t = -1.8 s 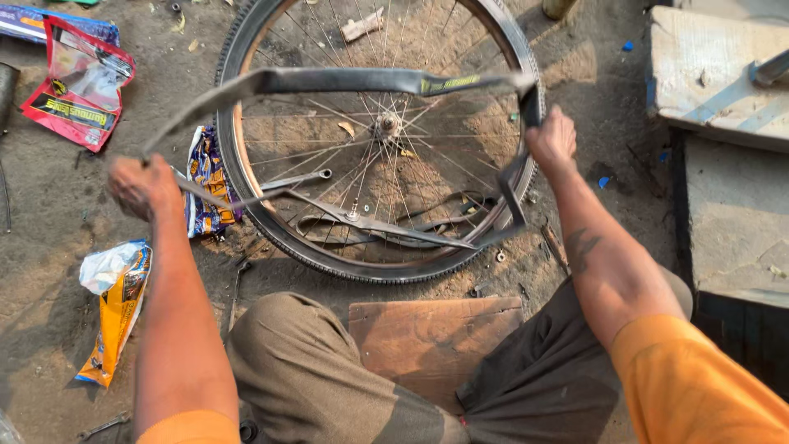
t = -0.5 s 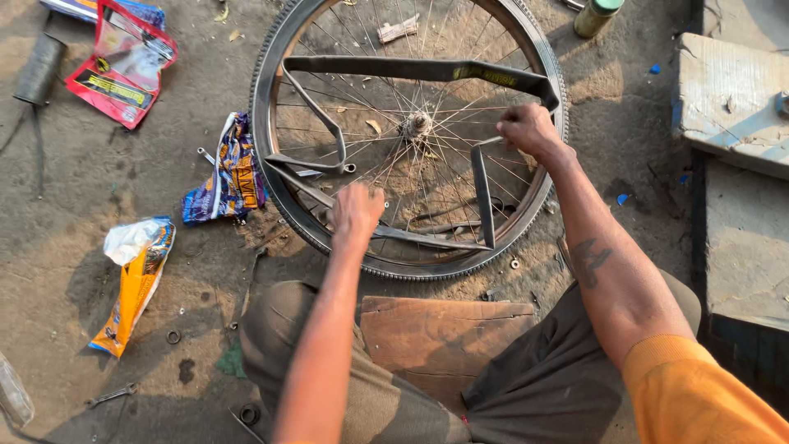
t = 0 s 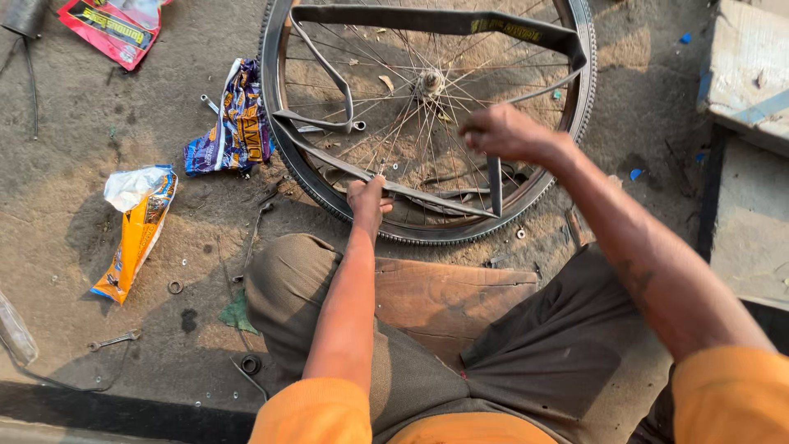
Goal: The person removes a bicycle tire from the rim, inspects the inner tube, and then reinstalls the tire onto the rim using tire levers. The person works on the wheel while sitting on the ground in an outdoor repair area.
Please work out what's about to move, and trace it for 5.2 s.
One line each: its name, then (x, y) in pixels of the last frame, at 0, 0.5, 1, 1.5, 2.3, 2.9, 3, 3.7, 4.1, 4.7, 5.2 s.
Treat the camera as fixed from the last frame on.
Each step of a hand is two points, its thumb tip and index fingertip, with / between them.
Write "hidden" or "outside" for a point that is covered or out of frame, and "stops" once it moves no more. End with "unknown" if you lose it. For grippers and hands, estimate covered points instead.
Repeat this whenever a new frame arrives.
black rubber inner tube: (413, 20) (425, 19) (419, 99) (433, 98) (429, 95) (428, 93) (425, 93) (428, 101) (423, 113) (421, 107) (410, 105)
left hand: (382, 167)/(381, 177) (404, 136)/(399, 142) (439, 128)/(426, 132) (456, 132)/(442, 131) (450, 124)/(437, 126) (450, 124)/(437, 126) (445, 125)/(431, 126) (443, 129)/(429, 129) (439, 127)/(431, 135) (431, 121)/(429, 121) (424, 116)/(418, 122)
right hand: (468, 136)/(466, 143) (438, 124)/(434, 116) (452, 120)/(448, 117) (466, 121)/(462, 113) (471, 93)/(466, 128) (463, 110)/(463, 122) (465, 113)/(464, 122) (452, 130)/(450, 142) (457, 142)/(453, 136) (446, 116)/(443, 128) (440, 120)/(436, 122)

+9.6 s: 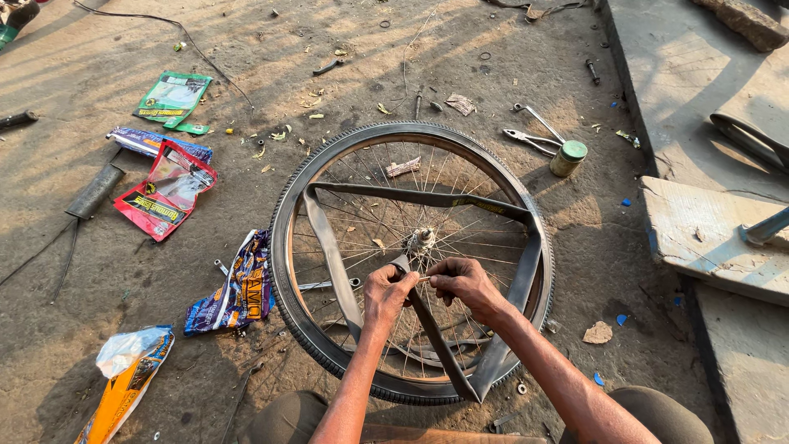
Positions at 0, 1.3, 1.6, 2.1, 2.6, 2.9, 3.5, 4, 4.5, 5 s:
black rubber inner tube: (402, 264) (425, 305) (421, 313) (427, 319) (424, 303) (420, 302) (422, 307) (424, 313) (425, 317) (428, 322)
left hand: (415, 273)/(412, 284) (432, 276)/(433, 266) (431, 276)/(433, 267) (435, 282)/(430, 272) (416, 263)/(419, 261) (415, 260)/(418, 256) (431, 268)/(431, 263) (429, 266)/(433, 265) (430, 264)/(437, 263) (447, 276)/(446, 273)
right hand: (433, 279)/(430, 277) (441, 266)/(431, 256) (439, 264)/(430, 259) (438, 270)/(428, 266) (447, 264)/(440, 259) (452, 257)/(445, 250) (433, 272)/(427, 260) (438, 273)/(433, 262) (446, 261)/(449, 256) (449, 261)/(453, 259)

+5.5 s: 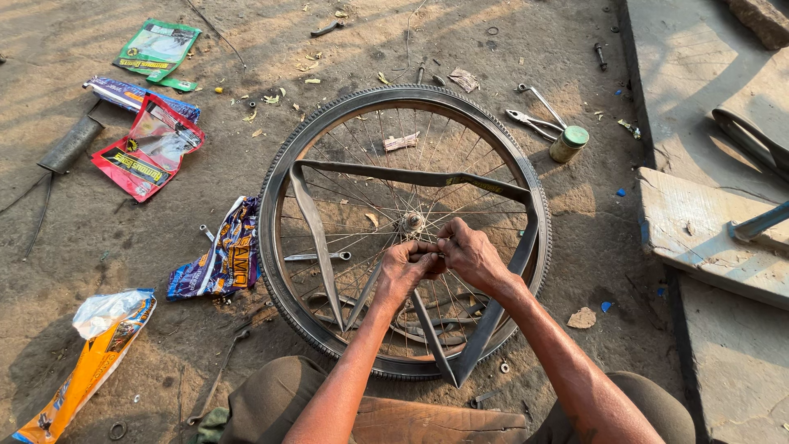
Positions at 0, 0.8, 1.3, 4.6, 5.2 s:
black rubber inner tube: (417, 301) (418, 304) (420, 309) (413, 289) (416, 263)
left hand: (436, 255)/(437, 250) (438, 257)/(436, 253) (445, 261)/(445, 257) (315, 279)/(311, 275) (322, 266)/(314, 259)
right hand: (442, 240)/(444, 238) (442, 242)/(442, 242) (447, 242)/(450, 244) (543, 248)/(539, 256) (558, 340)/(556, 339)

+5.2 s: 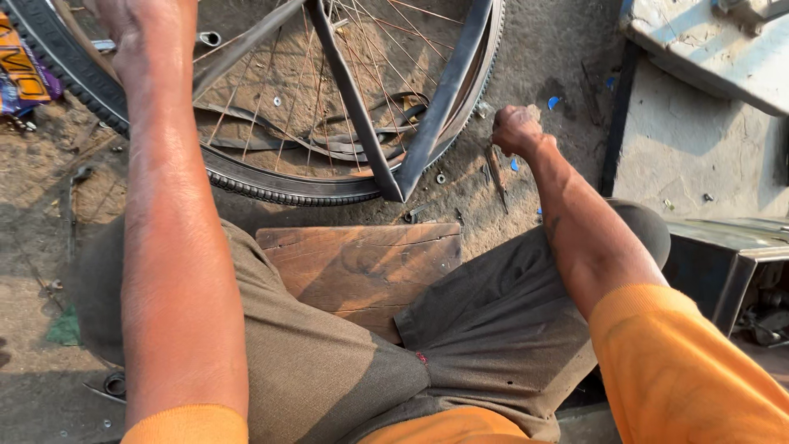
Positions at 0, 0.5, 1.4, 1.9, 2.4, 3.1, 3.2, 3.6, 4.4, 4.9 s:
black rubber inner tube: (330, 43) (324, 28) (323, 52) (348, 48) (350, 52) (287, 95) (325, 51) (360, 72) (371, 27) (371, 27)
spoked bicycle wheel with tire: (284, 25) (284, 25) (284, 25) (284, 25) (284, 25) (284, 25) (284, 25) outside outside outside
left hand: (185, 50)/(169, 38) (195, 35)/(172, 18) (179, 14)/outside (258, 96)/(237, 55) (323, 115)/(294, 70) (370, 55)/(345, 18) (429, 140)/(420, 121) (347, 132)/(361, 150) (301, 137)/(295, 126) (240, 106)/(287, 123)
right hand: (496, 134)/(493, 133) (429, 73)/(427, 62) (420, 157)/(406, 142) unknown

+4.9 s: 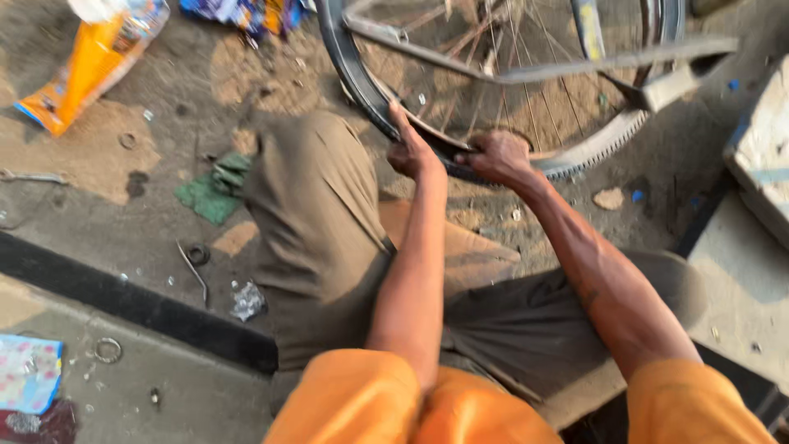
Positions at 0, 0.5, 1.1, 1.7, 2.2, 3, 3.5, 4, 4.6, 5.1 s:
black rubber inner tube: (530, 74) (530, 74) outside (598, 6) (596, 48) (528, 98) (540, 108) (558, 93) (558, 95) (490, 113)
spoked bicycle wheel with tire: (496, 15) outside outside outside outside outside outside (562, 6) outside (554, 2)
left hand: (392, 98)/(412, 127) (444, 13)/(450, 46) (471, 29)/(470, 28) (496, 33)/(492, 55) (502, 72)/(503, 67) (511, 80)/(507, 81) (498, 89)/(491, 85) (526, 83)/(532, 81) (528, 84)/(541, 72) (469, 97)/(474, 95)
right hand: (452, 158)/(464, 150) (527, 95)/(533, 93) (581, 19)/outside (638, 66)/(636, 41) (575, 165)/(545, 130) (577, 143)/(582, 128) (562, 153)/(569, 143) (587, 135)/(601, 121) (589, 143)/(596, 121) (531, 163)/(539, 144)

